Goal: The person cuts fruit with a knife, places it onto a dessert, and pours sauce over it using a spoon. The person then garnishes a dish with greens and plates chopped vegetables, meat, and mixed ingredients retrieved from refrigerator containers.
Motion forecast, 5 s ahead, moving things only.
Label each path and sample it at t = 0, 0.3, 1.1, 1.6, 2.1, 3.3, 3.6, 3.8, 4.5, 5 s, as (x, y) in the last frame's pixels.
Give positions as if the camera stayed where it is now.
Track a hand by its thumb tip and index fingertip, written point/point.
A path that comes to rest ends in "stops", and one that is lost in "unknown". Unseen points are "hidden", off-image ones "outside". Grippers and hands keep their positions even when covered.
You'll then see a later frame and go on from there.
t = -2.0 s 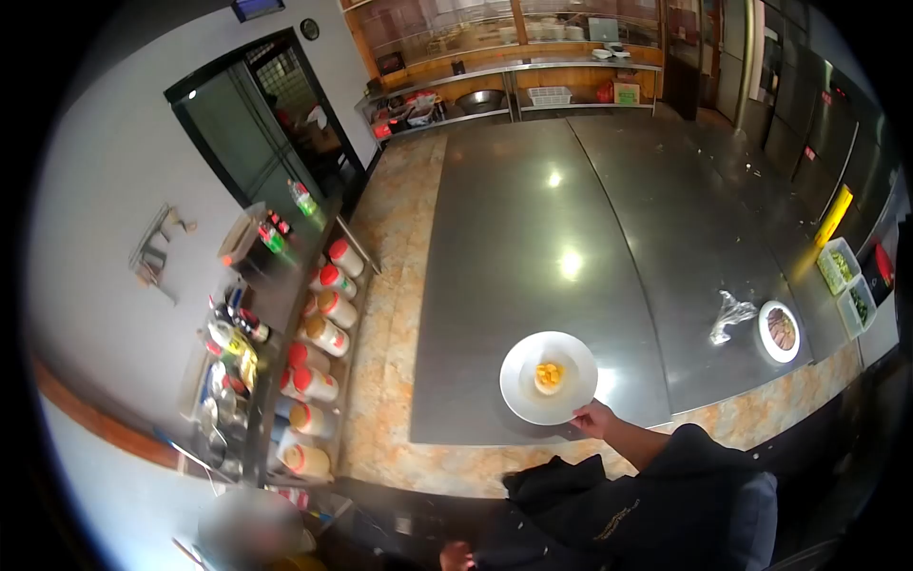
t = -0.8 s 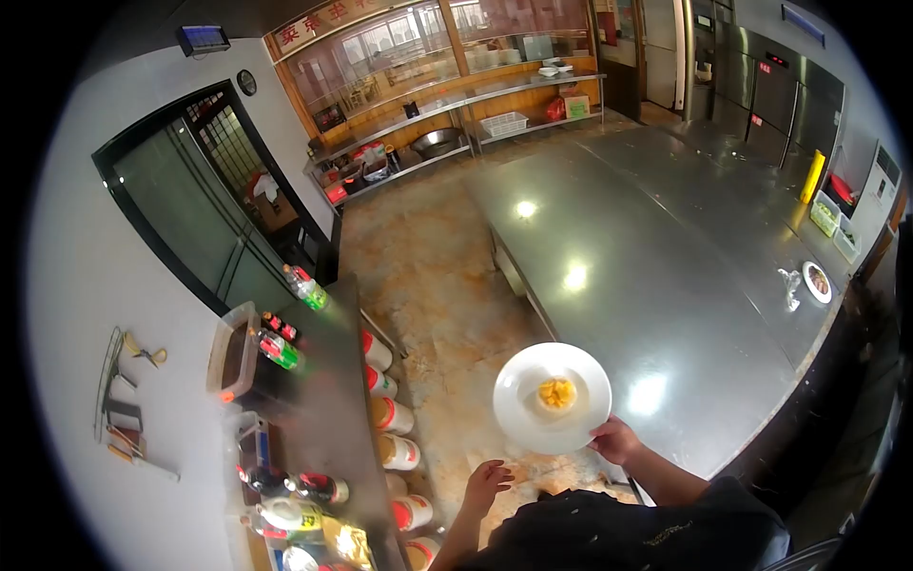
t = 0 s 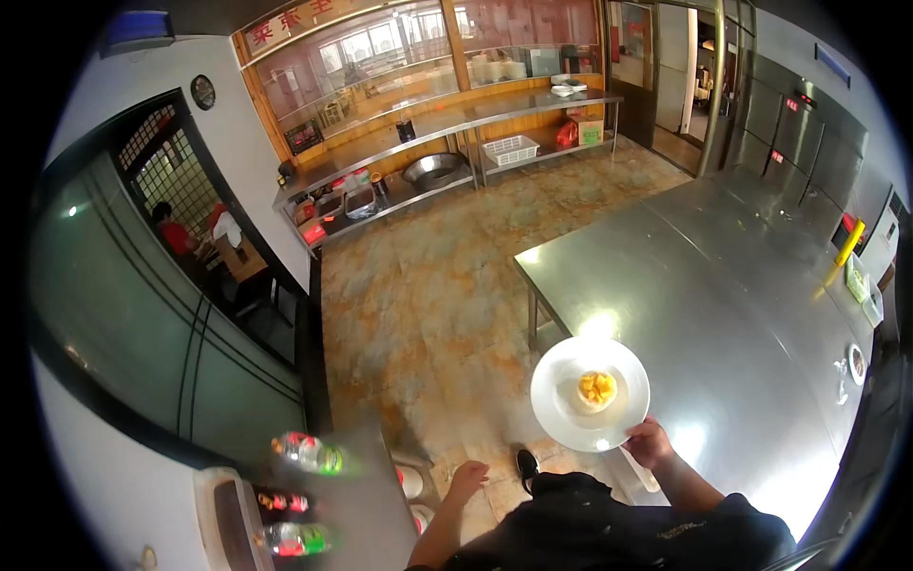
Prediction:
white plate with dessert: (591, 393) (498, 268) (443, 146) (430, 121) (423, 110) (420, 111) (420, 111) (420, 111) (419, 111) (409, 106)
metal ladle: hidden (402, 120) (402, 120) (402, 120) (402, 120) (394, 107) (394, 114) (392, 116) (390, 111) (397, 98)
left hand: (487, 468)/(486, 466) (438, 439)/(436, 445) (388, 233)/(390, 238) (375, 203)/(375, 202) (392, 122)/(392, 123) (391, 99)/(392, 101) (392, 105)/(393, 108) (387, 106)/(388, 109) (382, 102)/(383, 105) (389, 91)/(390, 92)
right hand: (629, 431)/(621, 412) (533, 296)/(526, 286) (452, 153)/(454, 150) (434, 125)/(437, 124) (424, 113)/(427, 113) (418, 113)/(422, 113) (419, 112)/(423, 112) (419, 113)/(423, 113) (419, 113)/(423, 113) (412, 109)/(414, 108)

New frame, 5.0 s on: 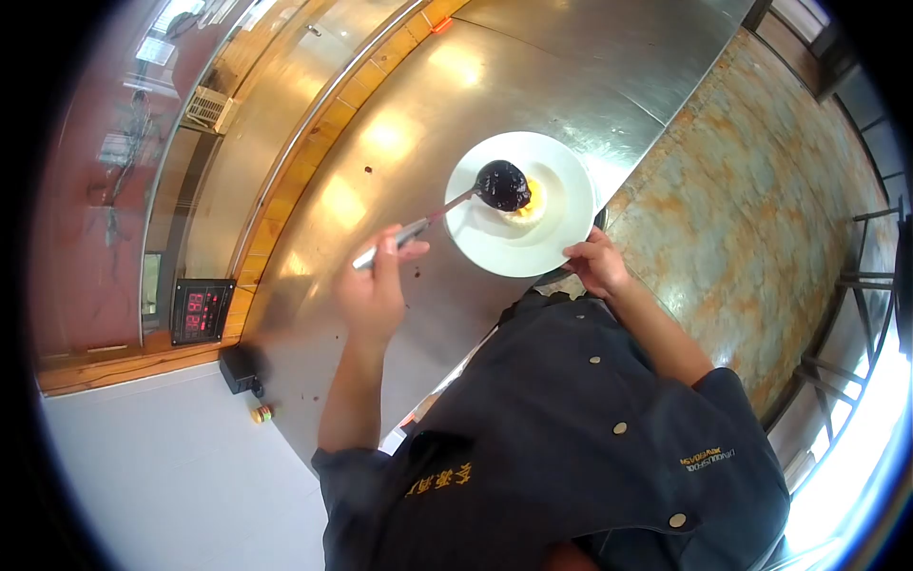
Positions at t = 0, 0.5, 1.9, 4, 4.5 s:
white plate with dessert: (519, 204) (509, 211) (581, 210) (563, 213) (546, 204)
metal ladle: (442, 211) (468, 242) (438, 252) (478, 213) (410, 212)
left hand: (388, 241)/(397, 228) (449, 320)/(454, 301) (418, 256)/(425, 252) (436, 282)/(422, 260) (344, 270)/(357, 254)
right hand: (570, 248)/(563, 225) (561, 256)/(552, 232) (617, 265)/(613, 239) (585, 265)/(587, 241) (587, 259)/(585, 230)

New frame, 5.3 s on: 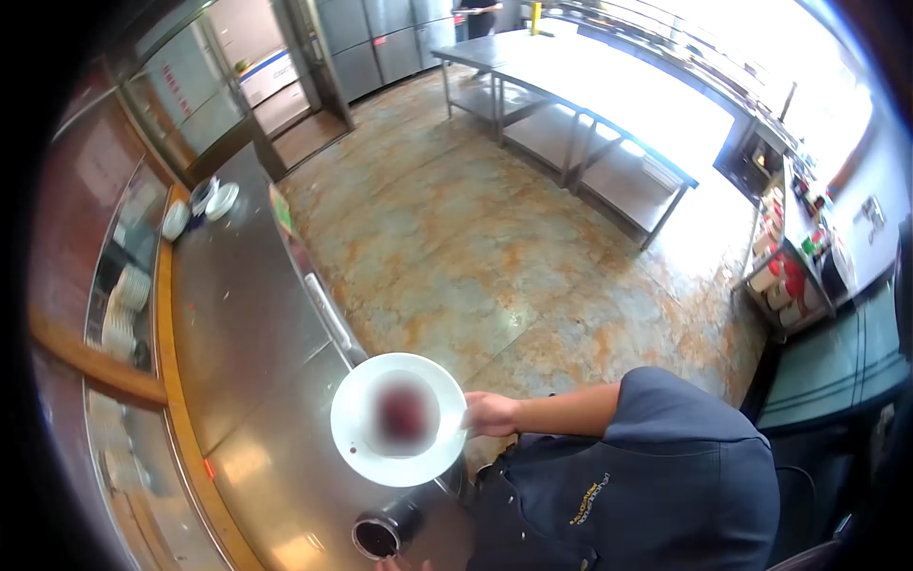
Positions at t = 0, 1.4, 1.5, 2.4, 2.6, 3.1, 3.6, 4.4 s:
white plate with dessert: (399, 420) (647, 143) (651, 145) (665, 137) (665, 137) hidden hidden hidden
under-counter refrigerator door: hidden hidden hidden (719, 117) (719, 117) (719, 117) (719, 117) (703, 107)
left hand: (412, 562)/(388, 553) (649, 151)/(648, 149) (654, 153)/(651, 150) (707, 160)/(708, 165) (727, 143)/(727, 147) (736, 122)/(735, 124) (727, 102)/(725, 104) (700, 90)/(699, 91)
right hand: (459, 422)/(441, 406) (747, 332)/(742, 340) (750, 298)/(748, 300) (771, 215)/(770, 220) (768, 166)/(768, 168) (776, 170)/(776, 173) (768, 149)/(768, 152) (733, 111)/(732, 113)

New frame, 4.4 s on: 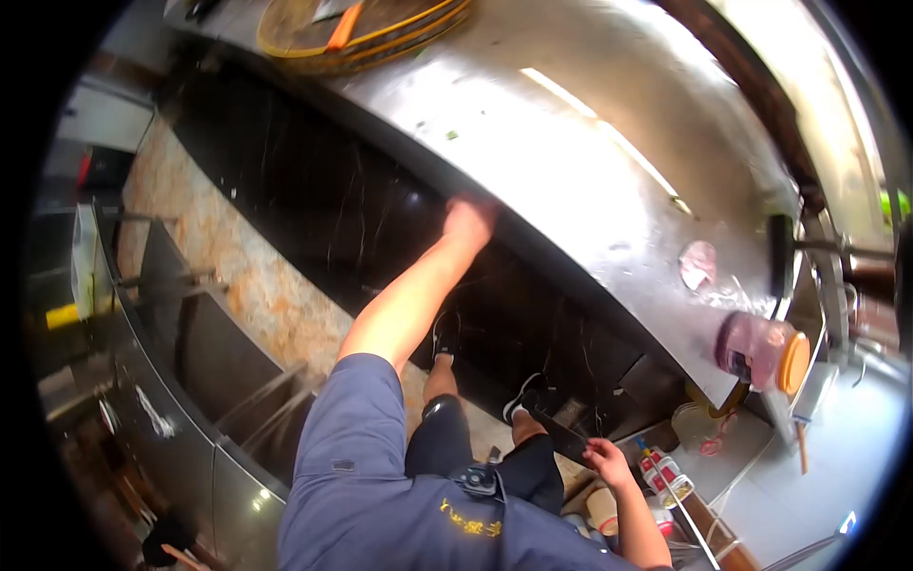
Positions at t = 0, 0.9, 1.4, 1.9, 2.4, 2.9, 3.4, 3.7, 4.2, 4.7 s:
under-counter refrigerator door: (511, 260) (286, 213) (291, 192) (288, 190) (288, 190) (290, 187) (362, 121) (362, 121) (362, 121) hidden
bunch of shredded green garnish: hidden hidden hidden (424, 114) (407, 178) (293, 195) hidden hidden hidden hidden
left hand: (481, 218)/(479, 213) (228, 314)/(218, 316) (222, 313)/(211, 323) (272, 305)/(274, 303) (401, 181)/(399, 169) (235, 251)/(227, 265) (147, 379)/(151, 350) (96, 433)/(86, 420) unknown
right hand: (588, 454)/(588, 443) (441, 169)/(443, 162) (420, 93)/(422, 90) (431, 107)/(433, 101) (423, 166)/(414, 163) (294, 168)/(286, 183) (157, 405)/(151, 396) (89, 395)/(99, 394) (55, 286)/(63, 296) unknown

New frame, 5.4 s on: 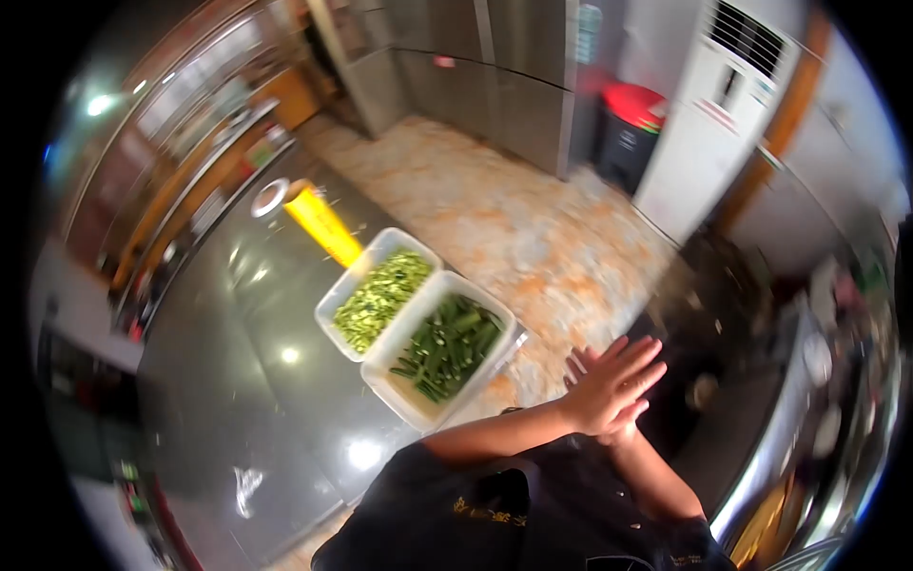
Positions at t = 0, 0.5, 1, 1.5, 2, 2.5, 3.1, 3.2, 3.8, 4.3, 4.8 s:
bunch of shredded green garnish: hidden (608, 232) (508, 183) (455, 136) (361, 143) (266, 206) (270, 198) (273, 207) (265, 194) stops
left hand: (641, 404)/(664, 364) (600, 210)/(600, 196) (498, 141)/(491, 132) (435, 108)/(430, 104) (342, 114)/(338, 116) (258, 179)/(255, 180) (260, 169)/(258, 169) (263, 181)/(261, 181) (263, 165)/(256, 164) (441, 176)/(447, 179) (536, 184)/(543, 193)
right hand: (628, 372)/(598, 345) (599, 196)/(589, 195) (499, 152)/(496, 152) (444, 113)/(439, 113) (353, 113)/(349, 115) (364, 117)/(367, 121) (380, 113)/(383, 117) (385, 112)/(387, 116) (385, 112)/(389, 116) (372, 145)/(371, 147) (423, 177)/(425, 185)

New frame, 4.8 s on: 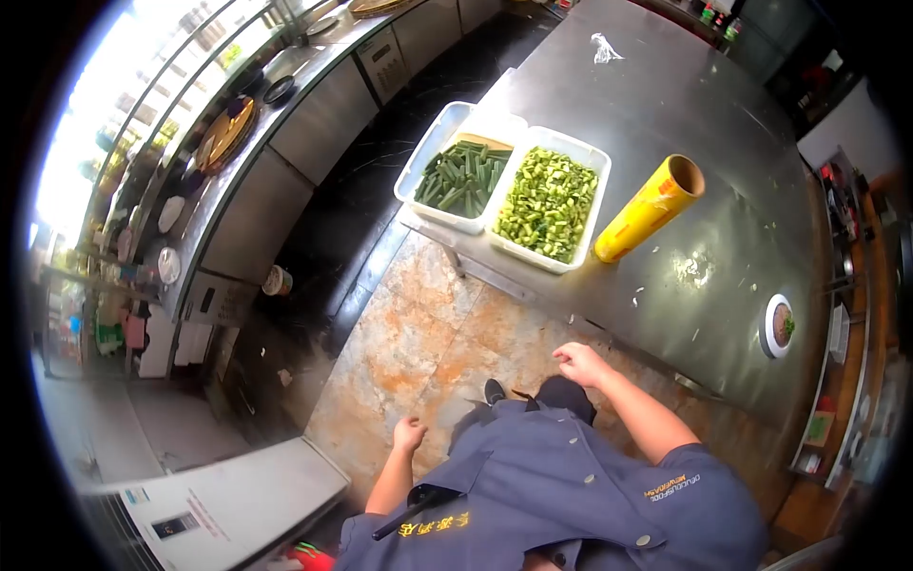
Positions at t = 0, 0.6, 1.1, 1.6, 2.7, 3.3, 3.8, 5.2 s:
black bowl: (280, 90) (280, 90) (280, 90) (278, 90) (325, 194) (455, 302) (552, 264) (557, 278)
handful of chopped cucumber: hidden hidden hidden hidden hidden (561, 189) (555, 186) (555, 279)
left hand: (424, 429)/(417, 421) (322, 296)/(320, 295) (285, 170)/(286, 172) (275, 95)/(281, 101) (331, 157)/(336, 168) (535, 211)/(574, 202) (551, 193)/(566, 203) (561, 238)/(578, 246)
right hand: (564, 366)/(557, 357) (361, 200)/(361, 195) (368, 159)/(372, 159) (361, 130)/(363, 130) (299, 223)/(314, 226) (412, 319)/(426, 327) (524, 292)/(535, 293) (529, 307)/(538, 303)

